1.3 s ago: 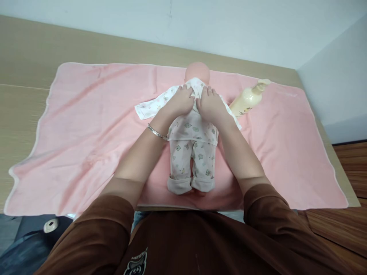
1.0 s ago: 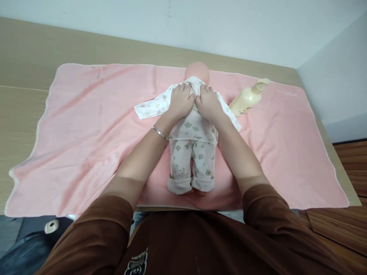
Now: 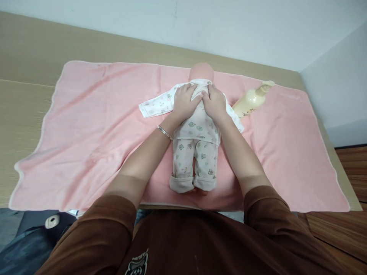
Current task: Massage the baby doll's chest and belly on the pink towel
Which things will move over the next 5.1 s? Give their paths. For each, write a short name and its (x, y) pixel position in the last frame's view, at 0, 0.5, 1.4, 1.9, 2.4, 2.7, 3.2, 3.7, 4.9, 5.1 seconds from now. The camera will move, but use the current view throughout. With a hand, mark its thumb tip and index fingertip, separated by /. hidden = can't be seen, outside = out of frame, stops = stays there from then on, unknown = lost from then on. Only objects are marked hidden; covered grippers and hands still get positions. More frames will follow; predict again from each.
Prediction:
left hand: (202, 94)/(199, 85) (201, 93)/(198, 86) (196, 95)/(198, 89) (194, 90)/(194, 89) (197, 97)/(196, 94) (195, 90)/(193, 91) (191, 97)/(194, 96) (197, 101)/(197, 103) (194, 92)/(196, 85) (193, 92)/(195, 85)
right hand: (203, 90)/(205, 84) (205, 87)/(203, 85) (197, 96)/(201, 85) (200, 98)/(208, 91) (202, 90)/(207, 86) (196, 103)/(203, 88) (197, 100)/(204, 86) (202, 92)/(208, 87) (200, 92)/(203, 83) (201, 94)/(204, 84)

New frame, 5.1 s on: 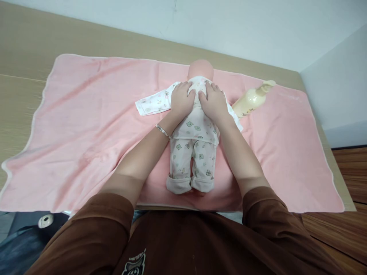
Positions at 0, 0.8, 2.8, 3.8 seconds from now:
left hand: (192, 90)/(195, 83) (192, 90)/(195, 84) (237, 57)/(268, 75) (183, 35)/(230, 33)
right hand: (200, 92)/(204, 82) (198, 88)/(198, 77) (273, 57)/(253, 67) (266, 67)/(250, 80)

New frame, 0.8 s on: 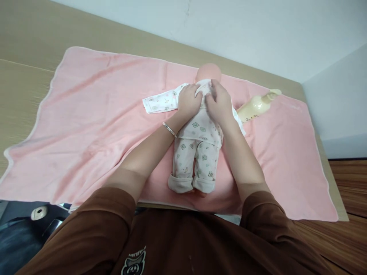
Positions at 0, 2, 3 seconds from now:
left hand: (199, 92)/(202, 87) (246, 66)/(274, 85) (202, 42)/(245, 44)
right hand: (206, 91)/(206, 81) (280, 69)/(260, 75) (272, 76)/(256, 88)

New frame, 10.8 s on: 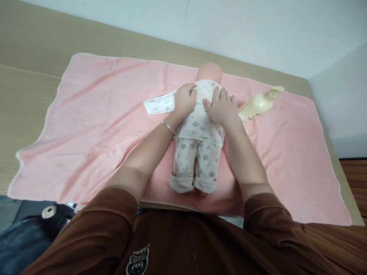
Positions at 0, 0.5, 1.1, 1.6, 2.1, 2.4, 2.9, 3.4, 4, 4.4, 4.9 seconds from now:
left hand: (192, 90)/(199, 88) (192, 90)/(199, 88) (194, 89)/(201, 87) (201, 101)/(202, 106) (203, 100)/(203, 98) (199, 94)/(202, 98) (200, 97)/(201, 101) (204, 94)/(202, 91) (200, 92)/(203, 98) (202, 91)/(203, 85) (198, 91)/(198, 85)
right hand: (202, 101)/(212, 88) (203, 94)/(209, 83) (207, 90)/(214, 81) (205, 96)/(218, 86) (210, 93)/(208, 94) (203, 102)/(208, 90) (208, 93)/(213, 89) (213, 94)/(210, 94) (205, 101)/(207, 92) (212, 92)/(211, 89) (208, 91)/(212, 84)

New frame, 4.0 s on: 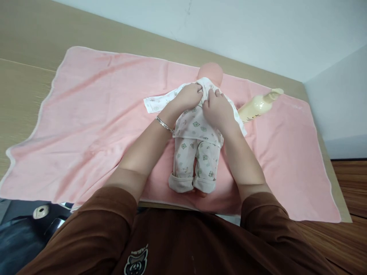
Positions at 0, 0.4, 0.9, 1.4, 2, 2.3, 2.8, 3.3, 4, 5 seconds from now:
left hand: (201, 92)/(204, 98) (202, 91)/(203, 85) (199, 91)/(199, 85) (202, 89)/(202, 88) (196, 95)/(198, 98) (197, 95)/(198, 95) (197, 87)/(200, 93) (203, 99)/(207, 94) (204, 101)/(205, 102) (199, 90)/(200, 87)
right hand: (205, 101)/(208, 92) (212, 93)/(212, 90) (209, 91)/(213, 84) (204, 99)/(208, 86) (208, 99)/(213, 89) (213, 96)/(211, 88) (206, 104)/(204, 90) (208, 98)/(211, 88) (207, 92)/(215, 84) (208, 92)/(211, 85)

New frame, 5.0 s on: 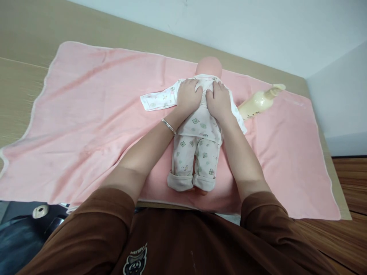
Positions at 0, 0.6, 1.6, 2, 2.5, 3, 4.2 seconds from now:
left hand: (198, 87)/(199, 83) (199, 86)/(201, 83) (199, 88)/(201, 90) (198, 89)/(201, 95) (205, 97)/(209, 93) (200, 89)/(203, 90) (200, 94)/(202, 102)
right hand: (207, 89)/(210, 81) (208, 89)/(211, 82) (204, 98)/(205, 84) (203, 95)/(211, 83) (209, 87)/(215, 80) (202, 92)/(210, 83) (205, 91)/(210, 80)

